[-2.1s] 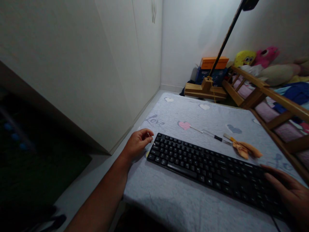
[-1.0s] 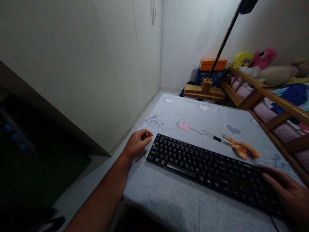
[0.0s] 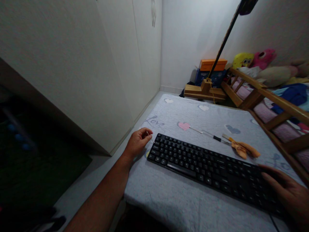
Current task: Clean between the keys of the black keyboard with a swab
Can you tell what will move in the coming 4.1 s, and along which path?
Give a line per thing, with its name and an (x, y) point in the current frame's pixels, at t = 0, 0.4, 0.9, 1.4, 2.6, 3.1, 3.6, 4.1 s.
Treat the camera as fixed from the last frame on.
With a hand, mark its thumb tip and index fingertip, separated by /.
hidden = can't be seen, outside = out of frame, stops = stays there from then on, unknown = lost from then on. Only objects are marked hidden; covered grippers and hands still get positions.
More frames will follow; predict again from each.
cotton swab: (150, 137) (151, 137) (151, 138) (150, 137) (151, 138) (150, 137) (152, 140) (155, 145)
left hand: (153, 136)/(152, 136) (154, 139)/(155, 136) (154, 140)/(155, 138) (153, 138)/(154, 137) (155, 139)/(155, 139) (153, 138)/(153, 138) (154, 141)/(154, 142) (157, 144)/(156, 144)

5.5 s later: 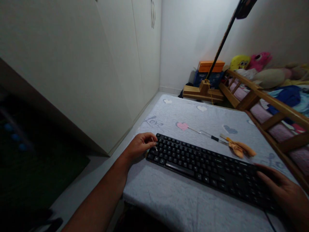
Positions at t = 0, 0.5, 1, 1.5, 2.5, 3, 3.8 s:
cotton swab: (155, 146) (151, 141) (150, 138) (149, 138) (153, 142) (155, 143) (156, 146)
left hand: (156, 144)/(156, 143) (154, 142)/(155, 141) (153, 139)/(154, 138) (153, 138)/(153, 137) (157, 142)/(156, 142) (157, 143)/(158, 143) (157, 146)/(157, 147)

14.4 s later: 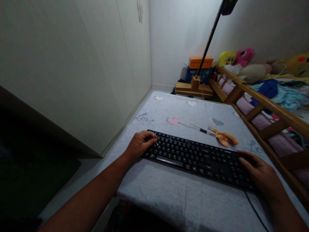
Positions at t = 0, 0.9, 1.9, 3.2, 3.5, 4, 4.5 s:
cotton swab: (155, 139) (152, 139) (155, 142) (160, 139) stops

